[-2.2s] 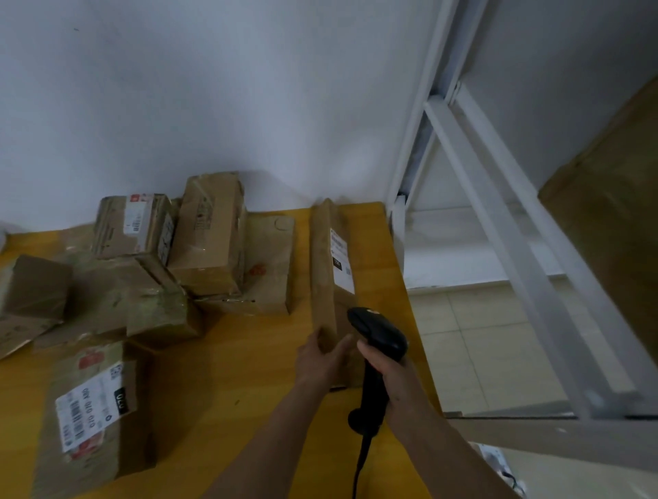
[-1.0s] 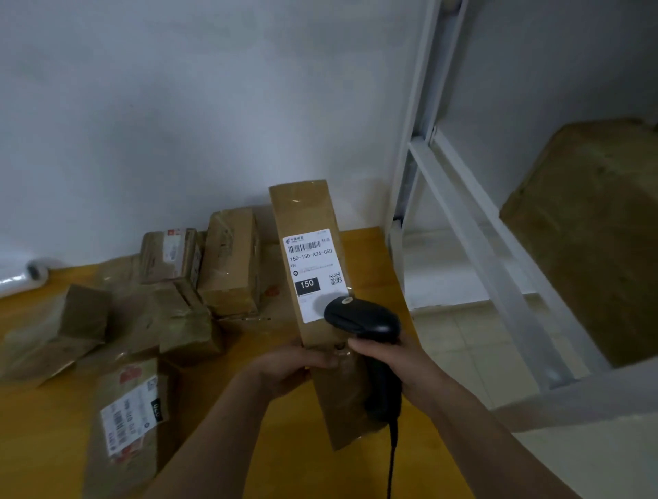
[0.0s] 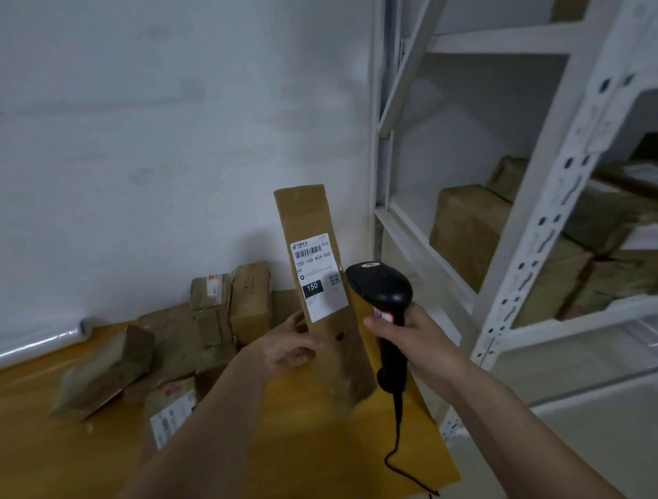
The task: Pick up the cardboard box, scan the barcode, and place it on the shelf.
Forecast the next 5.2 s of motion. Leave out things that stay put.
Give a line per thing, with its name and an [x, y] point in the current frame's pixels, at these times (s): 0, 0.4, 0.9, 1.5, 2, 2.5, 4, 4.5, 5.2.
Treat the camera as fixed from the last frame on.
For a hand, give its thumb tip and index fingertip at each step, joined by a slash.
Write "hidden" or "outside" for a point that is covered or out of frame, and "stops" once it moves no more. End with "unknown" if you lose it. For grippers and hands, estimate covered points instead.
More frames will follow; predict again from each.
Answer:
black barcode scanner: [389, 311] [479, 390] outside outside outside outside outside outside outside
long flat cardboard box: [324, 298] [375, 353] [478, 450] outside outside outside outside outside outside
left hand: [327, 355]/[318, 313] [369, 411]/[349, 349] outside/[406, 402] outside/[614, 464] outside outside outside outside outside
right hand: [361, 320]/[362, 308] [447, 396]/[444, 396] outside outside outside outside outside outside outside

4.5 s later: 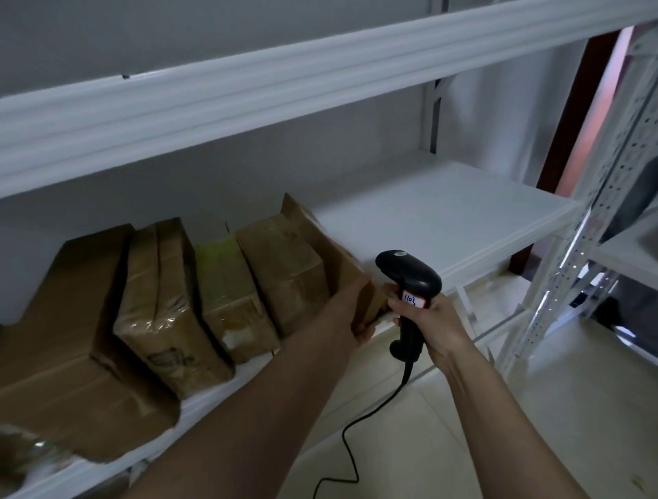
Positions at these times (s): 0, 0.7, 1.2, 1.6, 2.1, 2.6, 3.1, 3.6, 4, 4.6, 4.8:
black barcode scanner: [413, 297] [255, 451] outside outside outside outside outside outside outside outside outside
long flat cardboard box: [337, 262] [337, 301] stops
left hand: [376, 275]/[358, 299] [210, 454]/[206, 448] outside unknown
right hand: [388, 305]/[392, 287] [220, 482]/[227, 454] outside outside unknown

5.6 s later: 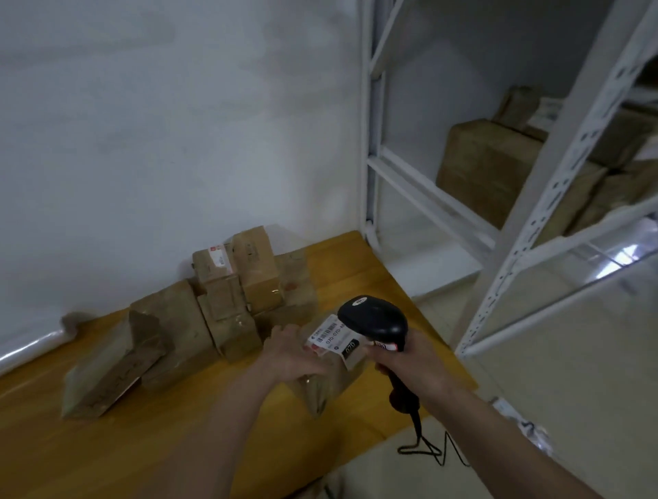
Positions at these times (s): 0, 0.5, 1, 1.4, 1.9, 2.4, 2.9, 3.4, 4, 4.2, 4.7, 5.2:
black barcode scanner: [382, 337] [567, 384] outside outside outside outside outside outside outside outside outside outside
taped box with red stickers: [331, 358] [453, 381] outside outside outside outside outside outside outside outside stops
left hand: [332, 370]/[301, 337] [464, 404]/[427, 350] outside outside outside outside outside outside outside outside outside outside
right hand: [363, 349]/[362, 337] [533, 388]/[535, 382] outside outside outside outside outside outside outside outside outside outside

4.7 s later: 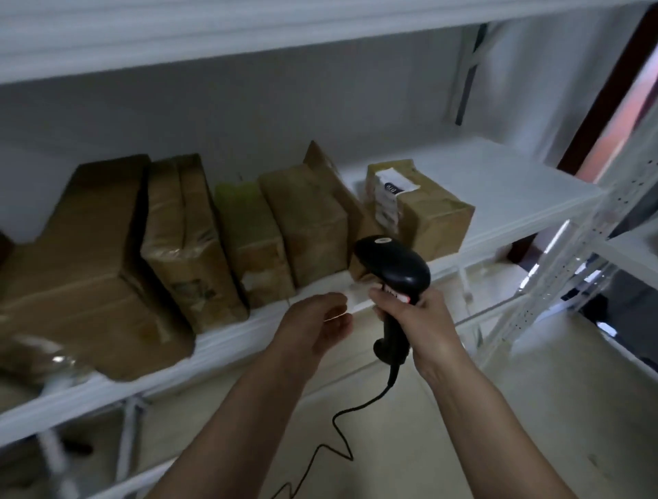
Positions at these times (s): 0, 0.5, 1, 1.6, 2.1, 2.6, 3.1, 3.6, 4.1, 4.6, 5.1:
black barcode scanner: [395, 288] [124, 431] outside outside outside outside outside outside outside outside outside
left hand: [347, 302]/[345, 305] [93, 435]/[87, 441] outside outside outside outside outside outside outside outside outside
right hand: [368, 294]/[376, 288] [101, 455]/[87, 441] outside outside outside outside outside outside outside outside outside

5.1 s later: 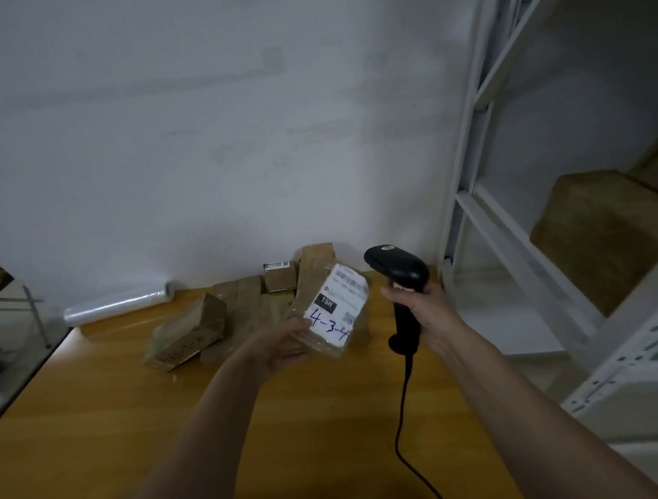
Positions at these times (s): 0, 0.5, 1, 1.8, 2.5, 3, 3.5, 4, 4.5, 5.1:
black barcode scanner: [403, 288] [400, 291] [388, 266] [419, 277] [589, 487] hidden hidden hidden hidden hidden
small box marked 4-3-4: [331, 307] [356, 317] [310, 237] [329, 246] [428, 381] outside hidden hidden hidden hidden
left hand: [313, 328]/[313, 326] [353, 340]/[344, 327] [315, 269]/[288, 245] [341, 279]/[322, 258] [411, 425]/[391, 349] outside/[595, 446] unknown
right hand: [376, 291]/[383, 280] [372, 299]/[377, 285] [360, 266]/[363, 261] [391, 284]/[396, 291] [524, 465]/[529, 454] outside unknown

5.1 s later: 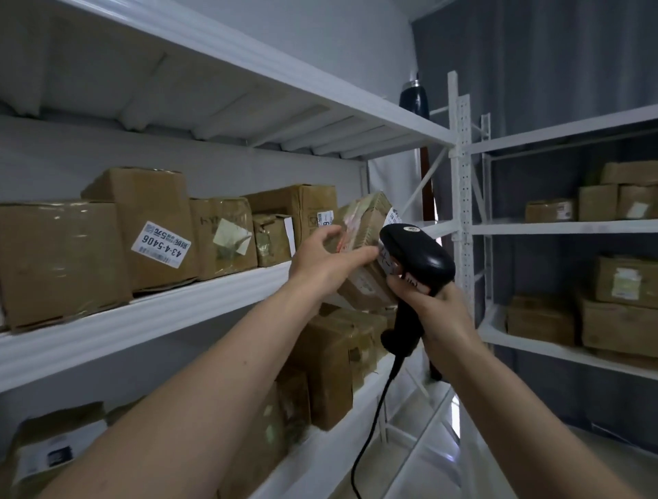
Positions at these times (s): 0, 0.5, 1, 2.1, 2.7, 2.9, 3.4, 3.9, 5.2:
black barcode scanner: [414, 279] [415, 231] [383, 235] [280, 422] hidden hidden outside outside outside
small box marked 4-3-4: [368, 250] [389, 213] [371, 217] [350, 237] hidden hidden hidden hidden hidden
left hand: [378, 245]/[345, 222] [393, 215]/[374, 188] [360, 214]/[347, 188] [210, 460]/[232, 436] unknown
right hand: [389, 282]/[394, 261] [400, 229]/[398, 220] [370, 232]/[370, 230] [256, 454]/[250, 425] unknown

